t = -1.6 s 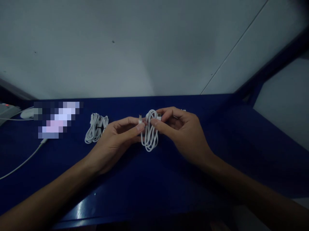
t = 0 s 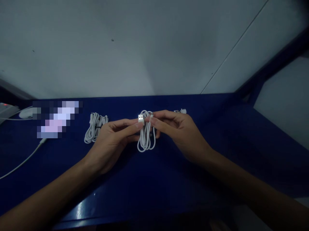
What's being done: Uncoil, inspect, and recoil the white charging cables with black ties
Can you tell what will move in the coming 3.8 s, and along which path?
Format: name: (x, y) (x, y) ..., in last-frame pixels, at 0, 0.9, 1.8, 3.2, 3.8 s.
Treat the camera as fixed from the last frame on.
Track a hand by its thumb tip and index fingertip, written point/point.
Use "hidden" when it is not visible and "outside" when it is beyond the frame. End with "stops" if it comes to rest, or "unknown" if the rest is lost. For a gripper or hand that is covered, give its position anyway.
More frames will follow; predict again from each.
right hand: (149, 122)/(146, 121) (146, 129)/(153, 131) stops

